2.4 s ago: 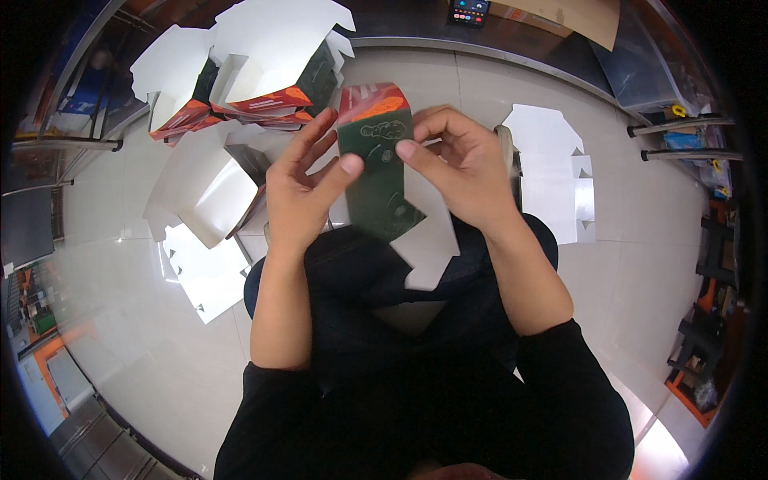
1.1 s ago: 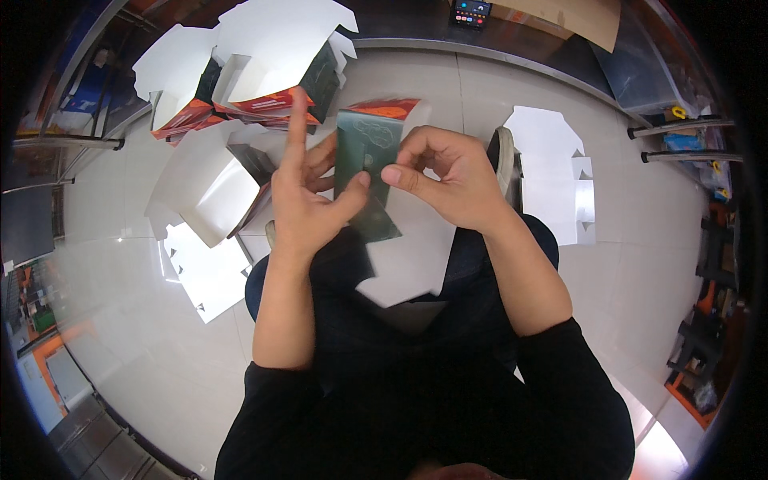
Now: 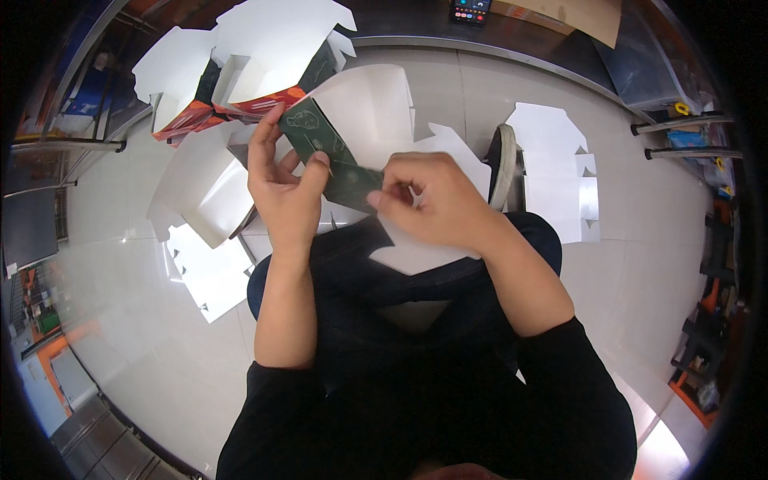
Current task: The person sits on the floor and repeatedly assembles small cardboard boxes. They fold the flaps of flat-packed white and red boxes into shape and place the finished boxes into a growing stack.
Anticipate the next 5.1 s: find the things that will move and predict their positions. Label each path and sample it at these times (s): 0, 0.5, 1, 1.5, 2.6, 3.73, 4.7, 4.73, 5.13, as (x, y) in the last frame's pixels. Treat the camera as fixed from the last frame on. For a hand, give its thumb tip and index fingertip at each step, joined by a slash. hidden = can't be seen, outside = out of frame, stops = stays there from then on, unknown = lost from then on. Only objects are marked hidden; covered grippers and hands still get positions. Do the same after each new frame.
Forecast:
red, green and white cardboard box: (378, 168) (378, 140) (374, 118) (328, 127) (135, 218) (215, 197) stops
red, green and white cardboard box: (556, 173) (556, 173) (556, 173) (556, 173) (556, 173) (553, 172) (597, 209) (601, 210) (584, 203)
left hand: (326, 155)/(285, 109) (365, 170)/(346, 116) (243, 147)/(262, 100) (228, 138)/(236, 134) (173, 233)/(169, 230) (179, 263)/(169, 261) (299, 227)/(291, 201) (311, 228)/(305, 201) (397, 237)/(395, 205)
right hand: (375, 208)/(394, 207) (386, 180)/(403, 156) (420, 201)/(397, 193) (426, 146)/(388, 117) (348, 198)/(333, 142) (504, 174)/(536, 153) (612, 196)/(612, 204) (616, 196)/(617, 204) (594, 207)/(599, 193)

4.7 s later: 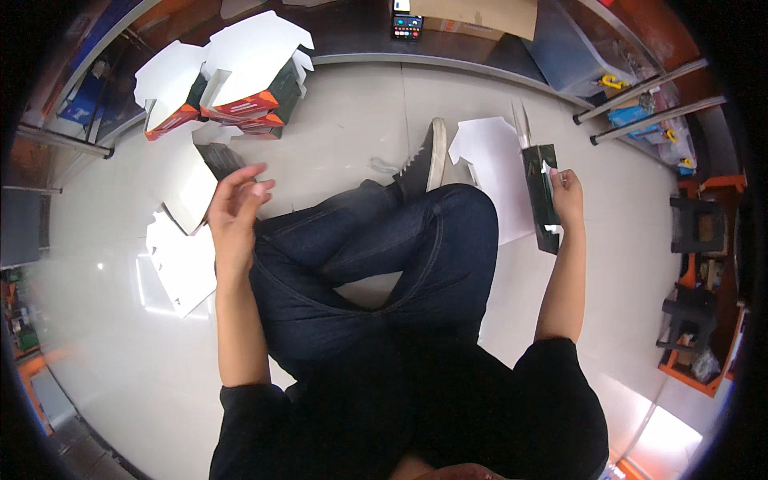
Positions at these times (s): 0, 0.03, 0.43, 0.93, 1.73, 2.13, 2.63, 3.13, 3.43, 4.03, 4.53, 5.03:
red, green and white cardboard box: (538, 186) (541, 186) (525, 183) (550, 160) (325, 99) (317, 91) (323, 86) (324, 110) (346, 121) (353, 118) (352, 119) (348, 108)
left hand: (261, 186)/(257, 169) (270, 186)/(267, 168) (335, 188)/(334, 167) (315, 181)/(317, 167) (304, 119)/(313, 126) (267, 115)/(274, 107) (274, 119)/(285, 126) (338, 146)/(321, 113) (354, 158)/(338, 114) (322, 127)/(319, 116) (326, 132)/(325, 125) (340, 139)/(317, 106)
right hand: (550, 171)/(553, 180) (553, 170)/(558, 179) (534, 184)/(539, 174) (564, 176)/(568, 169) (408, 72)/(424, 61) (411, 91)/(393, 99) (387, 128)/(389, 120) (412, 87)/(436, 63) (382, 105)/(392, 87) (353, 144)/(360, 128) (348, 154)/(353, 142) (380, 114)/(383, 105)

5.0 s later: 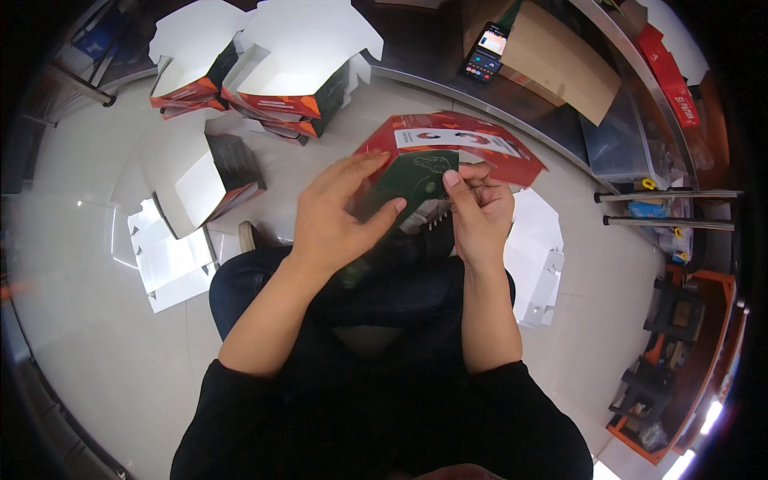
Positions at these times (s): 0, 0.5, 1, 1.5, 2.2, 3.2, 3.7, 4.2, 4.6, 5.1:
red, green and white cardboard box: (426, 174) (442, 178) (441, 186) (396, 158) (379, 126) (397, 131) (414, 209) (408, 203) (386, 216) (417, 193)
left hand: (397, 199)/(381, 149) (396, 211)/(385, 152) (390, 200)/(370, 143) (358, 179)/(334, 119) (348, 168)/(305, 121) (380, 199)/(345, 114) (401, 222)/(394, 153) (390, 188)/(384, 142) (378, 190)/(380, 170) (406, 209)/(384, 156)
right hand: (446, 179)/(450, 167) (447, 186)/(444, 168) (409, 191)/(420, 174) (393, 250)/(408, 174) (402, 200)/(414, 191) (400, 236)/(408, 178) (432, 203)/(422, 176) (411, 202)/(445, 177) (390, 204)/(407, 180) (435, 178)/(442, 152)

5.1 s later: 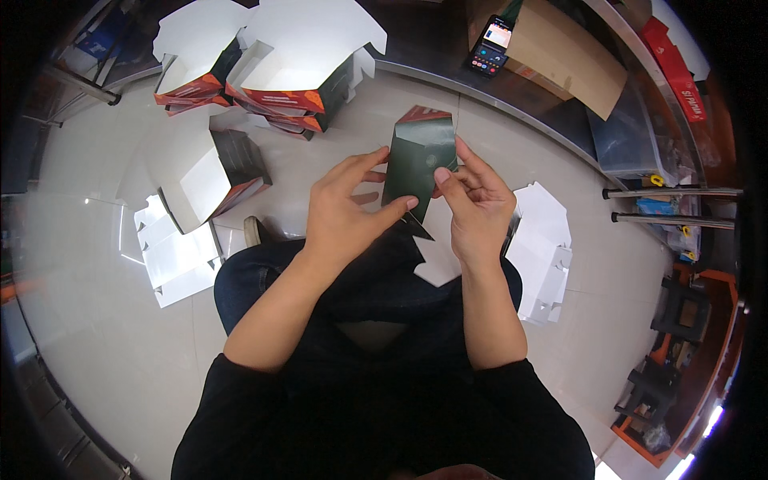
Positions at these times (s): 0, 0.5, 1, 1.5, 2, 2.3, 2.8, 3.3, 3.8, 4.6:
red, green and white cardboard box: (422, 186) (420, 202) (412, 191) (409, 175) (406, 170) (400, 145) (334, 119) (190, 172) (193, 179) (193, 179)
red, green and white cardboard box: (539, 252) (539, 252) (539, 252) (539, 252) (539, 252) (539, 252) hidden hidden hidden (545, 232)
left hand: (411, 202)/(389, 149) (400, 201)/(385, 151) (388, 190)/(374, 147) (363, 161)/(343, 135) (381, 185)/(371, 145) (397, 183)/(383, 142) (441, 416)/(453, 411) (394, 453)/(394, 422) (422, 387)/(424, 355) (428, 221)/(431, 203)
right hand: (440, 171)/(448, 145) (443, 173)/(443, 163) (417, 187)/(434, 179) (392, 222)/(399, 216) (400, 205)/(408, 203) (427, 188)/(447, 149) (395, 209)/(397, 180) (242, 194)/(237, 170) (304, 191)/(287, 150) (519, 253)/(525, 254)

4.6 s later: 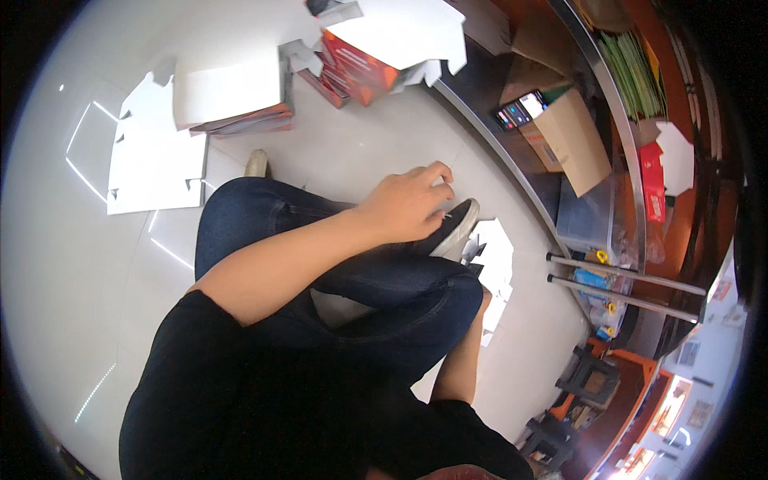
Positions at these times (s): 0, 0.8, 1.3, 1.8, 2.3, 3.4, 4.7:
red, green and white cardboard box: (490, 270) (454, 223) (451, 188) (459, 192) (461, 191) (468, 186) (468, 143)
left hand: (441, 216)/(449, 203) (462, 210)/(453, 207) (429, 183)/(415, 181) (436, 160)/(438, 148) (438, 169)/(444, 161) (419, 178)/(435, 125) (411, 154)/(431, 99)
right hand: (465, 280)/(469, 283) (462, 222)/(489, 193) (476, 172)/(488, 164) (449, 183)/(457, 178) (435, 191)/(447, 175) (440, 178)/(461, 167) (429, 179)/(440, 175)

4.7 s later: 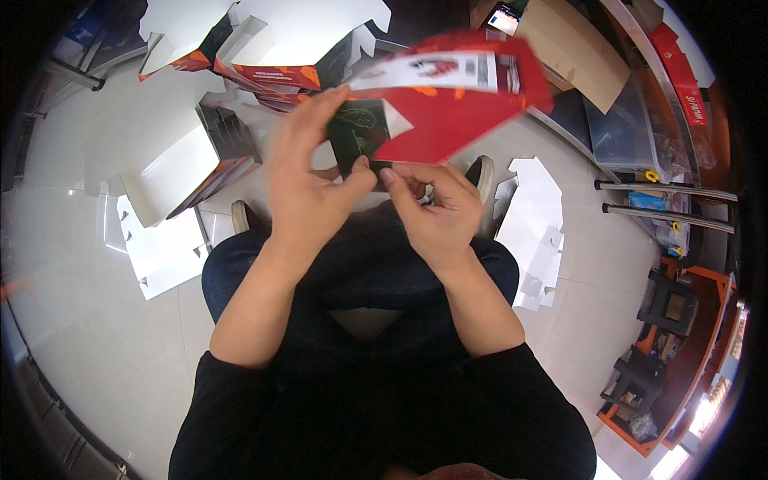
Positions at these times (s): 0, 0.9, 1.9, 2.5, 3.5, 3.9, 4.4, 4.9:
red, green and white cardboard box: (420, 110) (401, 126) (417, 172) (411, 201) (397, 183) (390, 172) (395, 173) (408, 202)
left hand: (354, 157)/(337, 87) (390, 184)/(365, 109) (396, 179)/(381, 138) (392, 193)/(381, 137) (380, 150)/(347, 103) (332, 119)/(293, 93) (376, 167)/(368, 111) (407, 208)/(381, 128)
right hand: (388, 176)/(399, 166) (397, 188)/(413, 124) (473, 148)/(481, 136) (444, 155)/(445, 153) (382, 194)/(395, 172) (365, 234)/(362, 216) (390, 187)/(407, 189) (390, 203)/(397, 178)

